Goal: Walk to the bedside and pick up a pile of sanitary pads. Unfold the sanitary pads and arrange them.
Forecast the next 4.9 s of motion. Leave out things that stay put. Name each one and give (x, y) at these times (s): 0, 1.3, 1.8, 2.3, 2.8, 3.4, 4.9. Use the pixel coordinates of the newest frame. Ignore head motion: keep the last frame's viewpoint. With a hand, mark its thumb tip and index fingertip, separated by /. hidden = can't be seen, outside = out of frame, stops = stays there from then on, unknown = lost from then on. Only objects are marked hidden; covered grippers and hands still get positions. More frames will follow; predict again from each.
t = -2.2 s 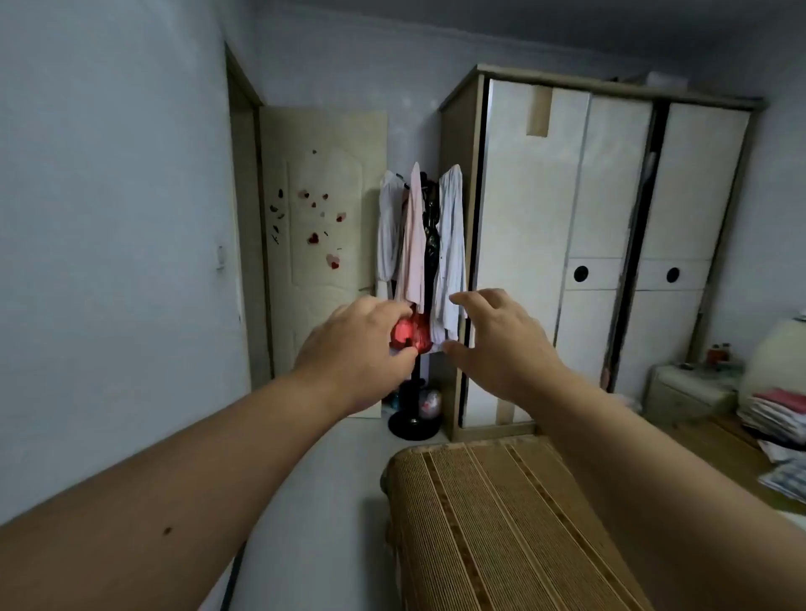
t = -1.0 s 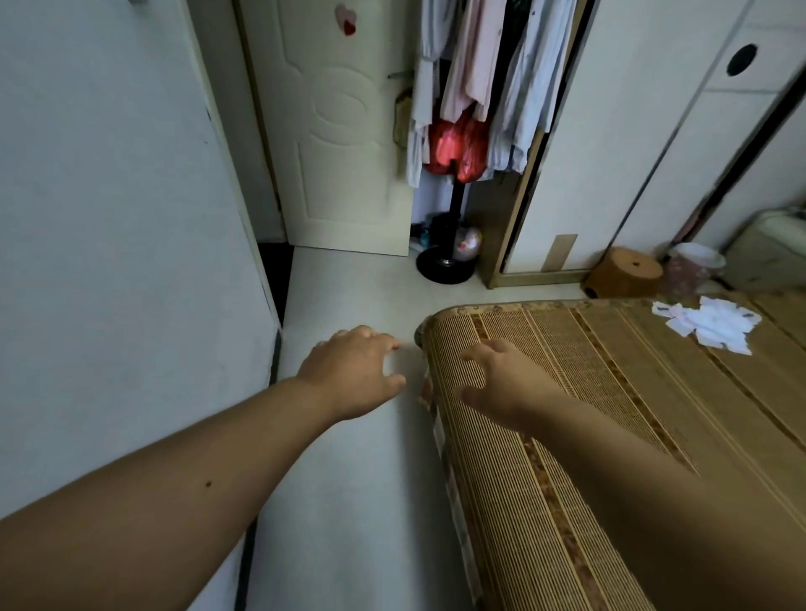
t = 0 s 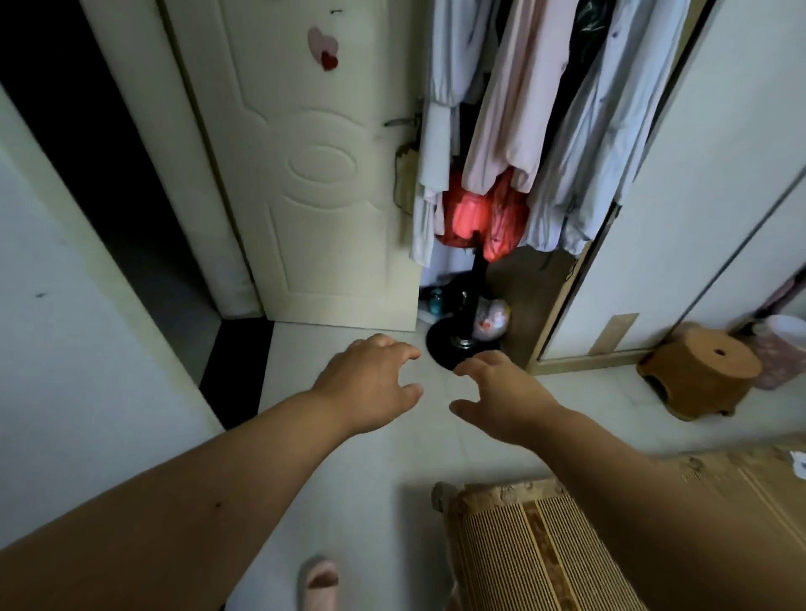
left hand: (422, 384)/(417, 344) (662, 260)/(670, 266) (797, 273)/outside outside outside outside outside
right hand: (447, 402)/(452, 362) (664, 282)/(682, 284) (797, 283)/outside outside outside outside outside

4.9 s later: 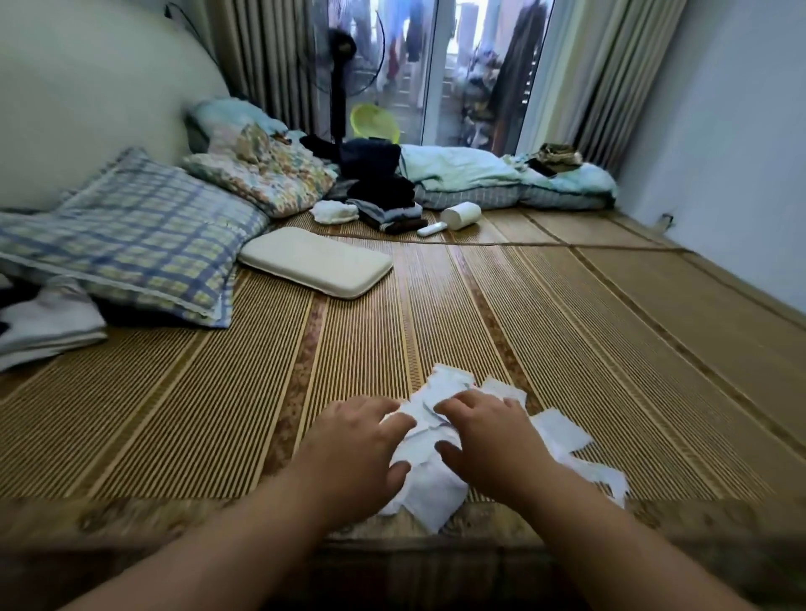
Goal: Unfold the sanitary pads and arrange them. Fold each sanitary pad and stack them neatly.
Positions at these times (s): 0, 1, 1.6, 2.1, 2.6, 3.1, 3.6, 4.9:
blue patterned pad: (451, 401) (451, 401) (451, 401) (451, 401) (451, 401) (386, 385) (412, 404) (383, 427)
pink and white pad: hidden (418, 445) (354, 429) (359, 420) hidden hidden hidden hidden
left hand: (413, 458)/(417, 408) (417, 470)/(392, 406) (341, 448)/(318, 387) (367, 414)/(359, 378) (398, 391)/(392, 381) (395, 383)/(387, 375) (398, 404)/(404, 354) (330, 417)/(334, 399)
right hand: (431, 437)/(430, 399) (428, 442)/(470, 396) (376, 443)/(385, 394) (388, 410)/(408, 413) (408, 408)/(409, 414) (409, 408)/(408, 413) (410, 389)/(404, 377) (473, 435)/(468, 424)

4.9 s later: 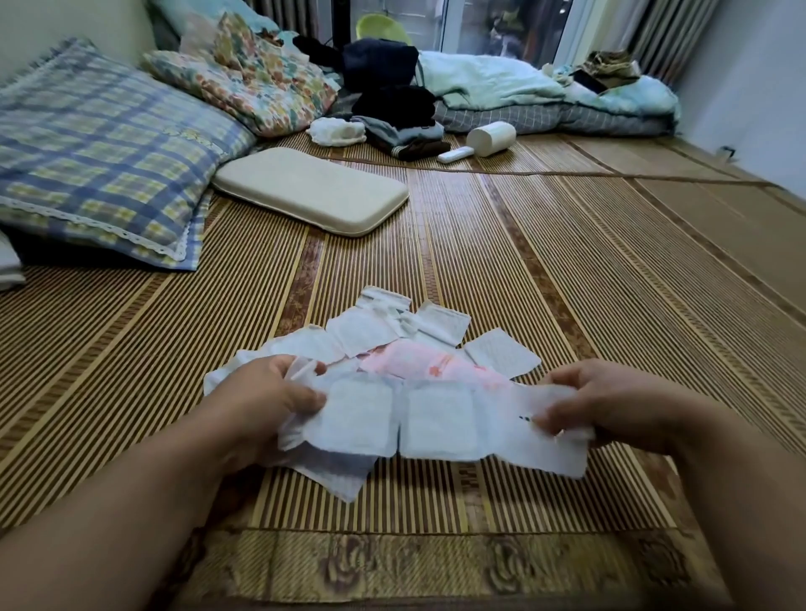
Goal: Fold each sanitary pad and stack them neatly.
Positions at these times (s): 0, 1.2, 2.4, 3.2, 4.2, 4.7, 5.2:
blue patterned pad: (403, 418) (414, 430) (426, 426) (428, 428) (381, 410) (584, 356) (620, 383)
left hand: (326, 400)/(332, 374) (356, 387)/(356, 394) (351, 408)/(348, 412) (357, 396)/(354, 404) (382, 400)/(385, 375) (417, 421)/(418, 390) (426, 424)/(427, 397)
right hand: (536, 433)/(525, 413) (439, 372)/(434, 403) (475, 415)/(501, 416) (480, 422)/(493, 418) (390, 429)/(394, 392) (599, 353)/(594, 330) (540, 376)/(545, 345)

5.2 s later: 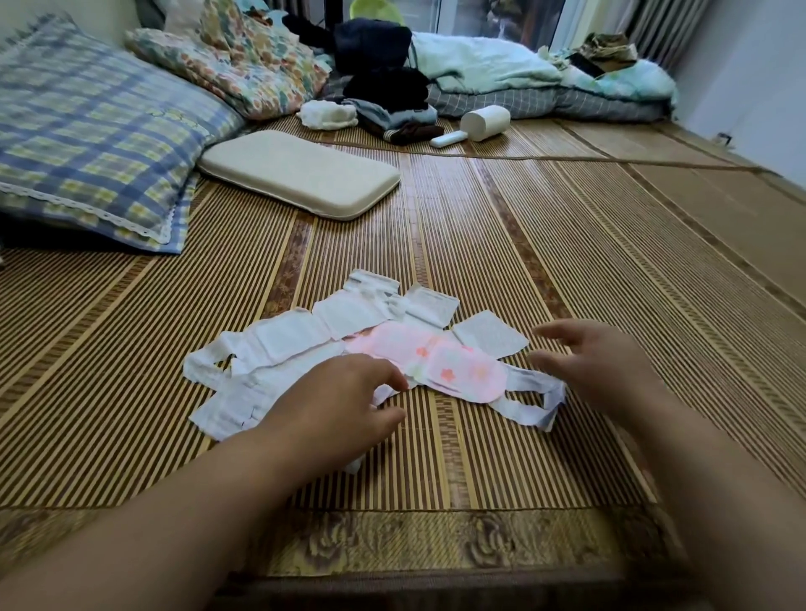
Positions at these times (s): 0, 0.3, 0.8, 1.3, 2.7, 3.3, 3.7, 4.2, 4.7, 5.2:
blue patterned pad: (601, 358) (637, 384) stops
pink and white pad: (428, 357) (413, 350) (411, 354) (449, 348) (414, 379) (437, 429) (429, 435) (444, 432) (444, 430) (432, 408)
left hand: (410, 404)/(412, 377) (383, 402)/(389, 375) (392, 393)/(391, 366) (401, 352)/(401, 321) (339, 360)/(349, 358) (318, 401)/(295, 421) (360, 387)/(339, 394) (432, 370)/(422, 388) (364, 422)/(328, 432) (430, 353)/(428, 379)
right hand: (527, 356)/(532, 327) (445, 372)/(447, 370) (452, 374)/(455, 379) (488, 330)/(490, 341) (513, 379)/(500, 373) (551, 381)/(562, 392) (436, 384)/(445, 398) (515, 371)/(518, 383) (503, 404)/(514, 413) (422, 360)/(426, 371)

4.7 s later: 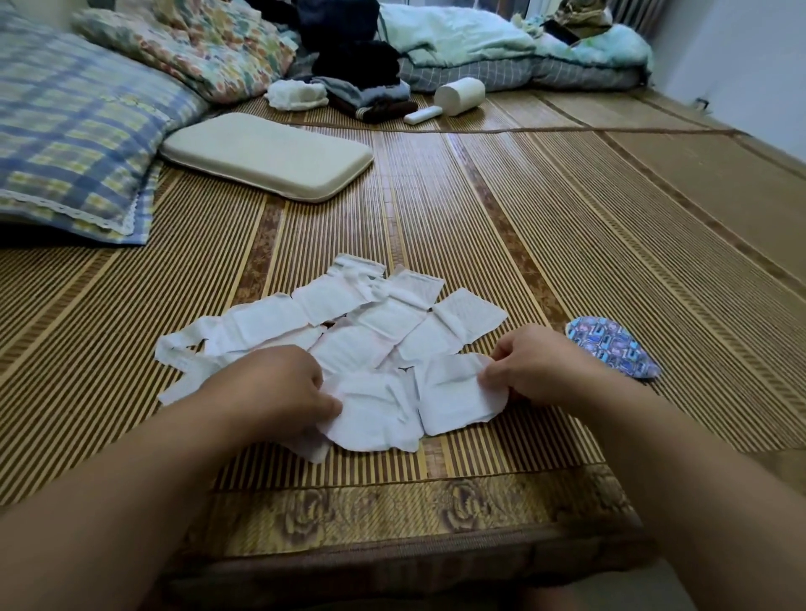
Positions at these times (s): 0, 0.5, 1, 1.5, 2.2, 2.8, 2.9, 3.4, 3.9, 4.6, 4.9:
pink and white pad: (414, 402) (391, 378) (399, 368) (617, 336) (605, 353) stops
pink and white pad: (374, 334) (374, 334) (374, 334) (374, 334) (357, 336) (337, 335) (330, 331) (324, 293) (391, 453) (399, 443) (388, 445)
left hand: (340, 401)/(303, 413) (398, 327)/(398, 353) (403, 320)/(425, 331) (401, 367)/(395, 350) (354, 407)/(331, 343) (300, 372)/(306, 372) (281, 340)/(299, 338) (240, 293)/(260, 282) (255, 421)/(280, 436) (257, 426)/(268, 390) (253, 426)/(262, 375)
right hand: (479, 375)/(491, 384) (389, 334)/(394, 346) (406, 341)/(395, 330) (615, 315)/(610, 294) (387, 355)/(378, 326) (344, 390)/(335, 347) (335, 399)/(331, 341) (424, 301)/(416, 287) (465, 478)/(457, 475) (522, 362)/(532, 381) (468, 368)/(478, 362)

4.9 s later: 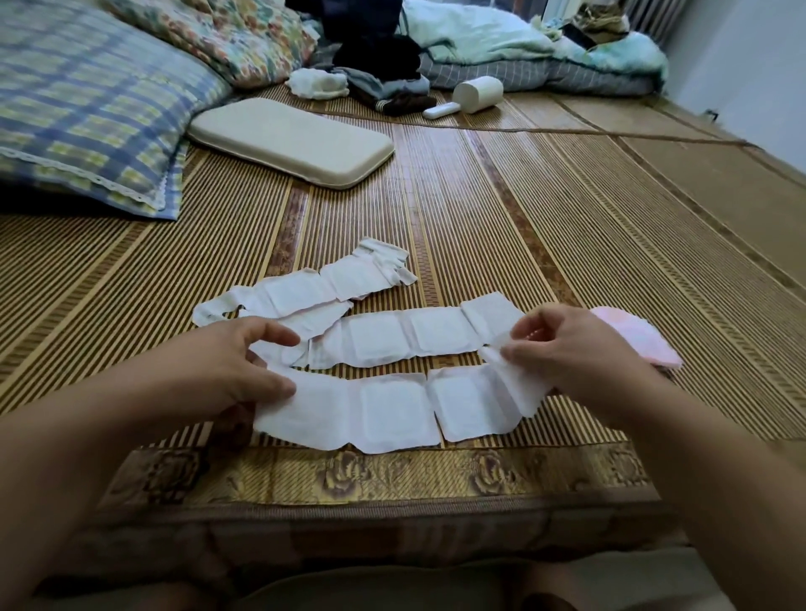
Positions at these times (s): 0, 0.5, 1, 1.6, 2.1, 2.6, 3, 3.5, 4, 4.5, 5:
pink and white pad: (429, 407) (434, 409) (431, 408) (421, 356) (417, 331) (646, 302) (639, 322) (637, 327) (634, 333) stops
white pad with pink tint: (409, 334) (409, 334) (409, 334) (409, 334) (409, 334) (409, 334) (409, 334) (417, 334) (434, 382) (428, 374) (431, 375)
left hand: (295, 389)/(302, 343) (432, 379)/(433, 346) (352, 414)/(323, 412) (404, 357)/(401, 306) (397, 315)/(398, 304) (431, 371)/(426, 345) (429, 369)/(425, 351) (408, 369)/(382, 354) (364, 400)/(332, 357) (337, 378)/(316, 371) (378, 357)/(381, 338)
right hand: (497, 346)/(506, 341) (468, 364)/(448, 353) (479, 403)/(503, 400) (414, 339)/(422, 336) (400, 360)/(401, 337) (658, 306)/(669, 291) (650, 322)/(654, 316) (581, 294)/(600, 267) (494, 320)/(518, 336) (504, 314)/(518, 309) (468, 314)/(456, 320)

